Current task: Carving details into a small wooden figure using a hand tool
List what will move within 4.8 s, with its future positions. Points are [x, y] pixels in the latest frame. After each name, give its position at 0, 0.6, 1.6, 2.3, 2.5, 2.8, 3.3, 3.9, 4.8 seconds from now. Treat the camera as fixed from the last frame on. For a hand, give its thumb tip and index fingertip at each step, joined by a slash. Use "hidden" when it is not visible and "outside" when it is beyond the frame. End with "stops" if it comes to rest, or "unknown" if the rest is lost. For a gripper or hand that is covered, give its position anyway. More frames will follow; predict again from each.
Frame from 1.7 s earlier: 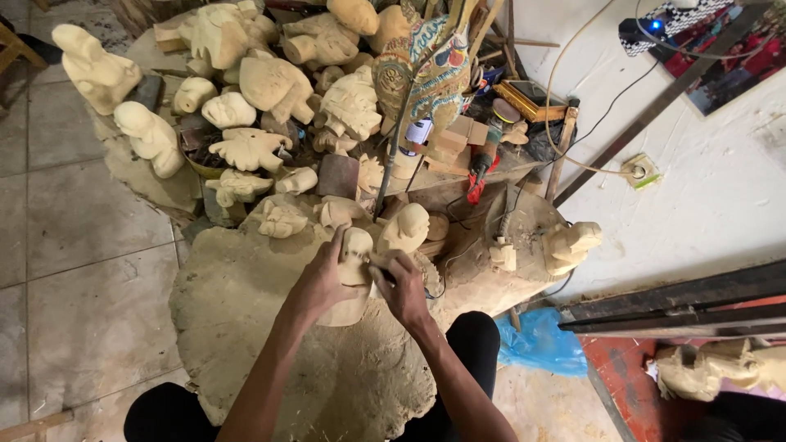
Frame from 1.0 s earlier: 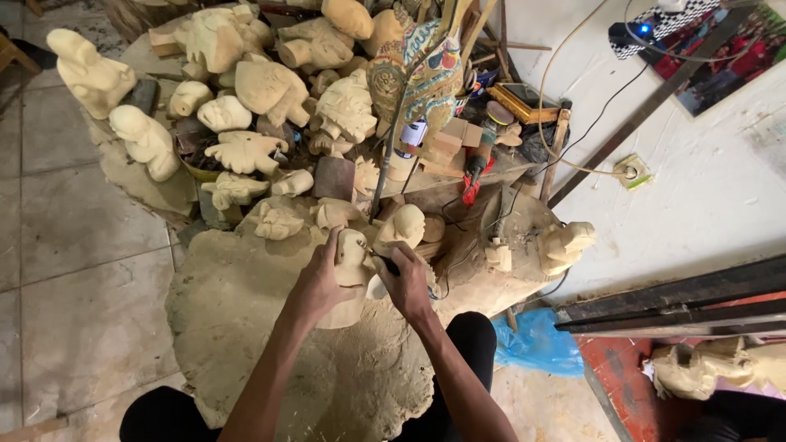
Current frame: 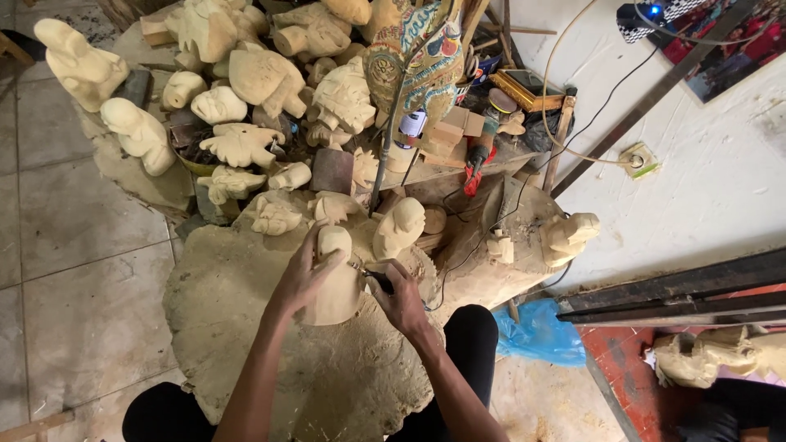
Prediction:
small pale wooden figure: [332, 275] [330, 260] stops
left hand: [345, 255]/[325, 222] [336, 245]/[316, 215] [343, 244]/[324, 215] stops

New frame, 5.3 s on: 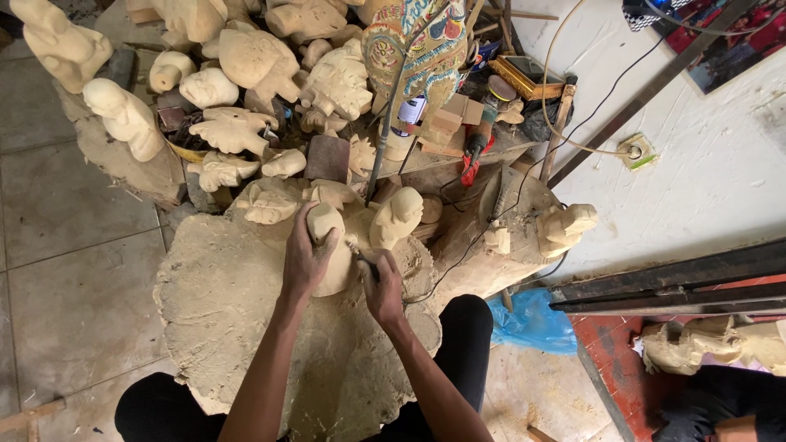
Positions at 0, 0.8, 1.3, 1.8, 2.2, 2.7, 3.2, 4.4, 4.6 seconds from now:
left hand: [338, 230]/[316, 200] [332, 224]/[312, 197] [330, 218]/[310, 194] [333, 222]/[312, 196] [337, 226]/[316, 199] [330, 232]/[306, 204] [339, 233]/[334, 212] stops

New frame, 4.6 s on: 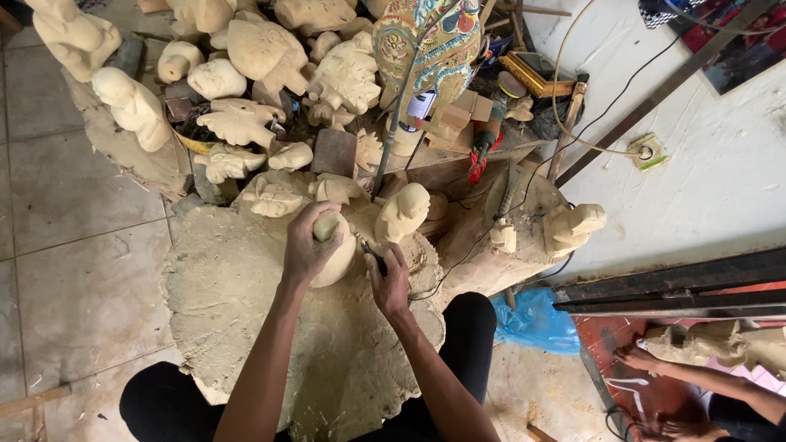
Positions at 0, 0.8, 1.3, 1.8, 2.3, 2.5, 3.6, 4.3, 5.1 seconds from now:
black corded rotary carving tool: [378, 260] [373, 269] [375, 264] [377, 261] [371, 277] [371, 276] [369, 270] [371, 265] [368, 271]
left hand: [342, 226]/[339, 209] [342, 224]/[338, 208] [343, 226]/[339, 209] [346, 230]/[341, 213] [343, 227]/[340, 210] [343, 227]/[339, 210] [331, 214]/[323, 197] stops
right hand: [365, 254]/[368, 248] [361, 263]/[363, 256] [363, 257]/[366, 250] [366, 254]/[368, 248] [355, 269]/[356, 258] [356, 270]/[356, 259] [357, 264]/[358, 259] [360, 260]/[368, 251] [358, 269]/[357, 254]

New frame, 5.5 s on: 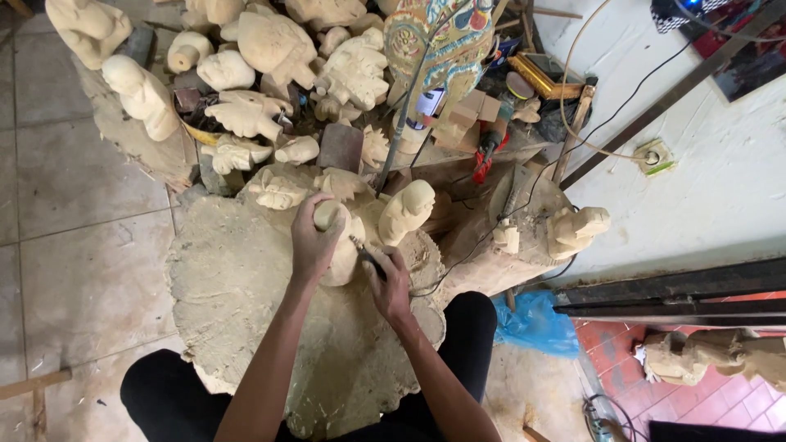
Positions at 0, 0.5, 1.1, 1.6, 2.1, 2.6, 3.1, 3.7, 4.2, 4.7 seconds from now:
black corded rotary carving tool: [373, 263] [372, 265] [372, 266] [368, 270] [366, 271] [365, 274] [363, 268] [358, 270] [363, 270] [366, 267]
left hand: [343, 213]/[332, 196] [342, 213]/[332, 196] [346, 215]/[335, 199] [339, 211]/[329, 194] [338, 210]/[327, 194] [339, 209]/[330, 196] [338, 211]/[330, 197] [335, 213]/[330, 198] [330, 208]/[326, 195] [327, 208]/[323, 195]
right hand: [365, 261]/[366, 247] [363, 262]/[363, 248] [363, 264]/[364, 249] [356, 270]/[357, 257] [356, 271]/[357, 262] [353, 270]/[354, 266] [352, 269]/[353, 261] [345, 273]/[344, 263] [350, 274]/[347, 262] [355, 266]/[356, 257]

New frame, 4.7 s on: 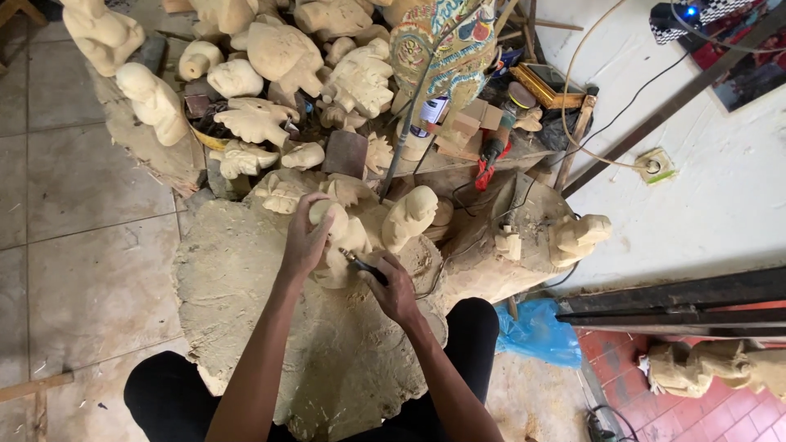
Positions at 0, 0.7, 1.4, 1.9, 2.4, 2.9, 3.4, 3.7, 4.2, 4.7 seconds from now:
black corded rotary carving tool: [370, 270] [381, 252] [372, 266] [379, 252] [377, 262] [382, 256] [379, 262] [379, 260] [376, 263] [368, 280]
left hand: [331, 212]/[328, 199] [336, 214]/[331, 199] [328, 208]/[326, 197] [333, 212]/[330, 198] [343, 218]/[338, 201] [342, 219]/[338, 204] [346, 220]/[340, 203] [348, 219]/[339, 200] [353, 225]/[347, 206] [353, 231]/[355, 210]
right hand: [358, 269]/[359, 260] [370, 248]/[374, 238] [364, 267]/[364, 252] [372, 251]/[374, 238] [367, 261]/[368, 247] [372, 256]/[374, 241] [368, 263]/[369, 247] [371, 261]/[374, 246] [367, 262]/[370, 256] [354, 282]/[361, 281]

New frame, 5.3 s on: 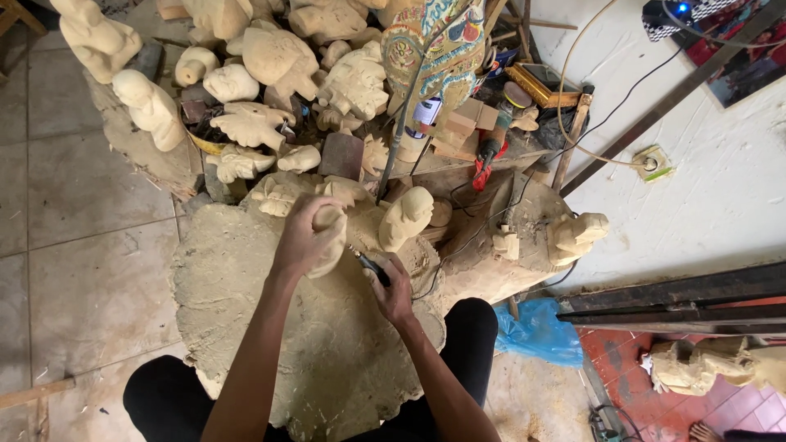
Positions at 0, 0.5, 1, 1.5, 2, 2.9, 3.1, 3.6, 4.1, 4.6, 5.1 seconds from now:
small pale wooden figure: [328, 239] [328, 236] [304, 239] [296, 242] [307, 243] [320, 244] [320, 244] [319, 243] [307, 240] [307, 239] [333, 257]
black corded rotary carving tool: [375, 269] [367, 272] [384, 254] [380, 240] [374, 240] [375, 240] [373, 240] [367, 238] [372, 242] [378, 246] [378, 249]
left hand: [341, 224]/[340, 207] [352, 221]/[344, 209] [304, 227]/[304, 210] [291, 236]/[278, 226] [303, 244]/[296, 236] [327, 246]/[323, 236] [328, 247]/[323, 236] [327, 247]/[323, 236] [316, 235]/[303, 218] [306, 236]/[290, 214] [327, 251]/[319, 225]
right hand: [364, 266]/[366, 259] [354, 272]/[356, 264] [374, 262]/[381, 255] [373, 259]/[379, 236] [372, 262]/[371, 227] [386, 275]/[376, 230] [382, 267]/[373, 234] [388, 268]/[373, 231] [377, 282]/[377, 267] [388, 283]/[386, 278] [395, 254]/[389, 247]

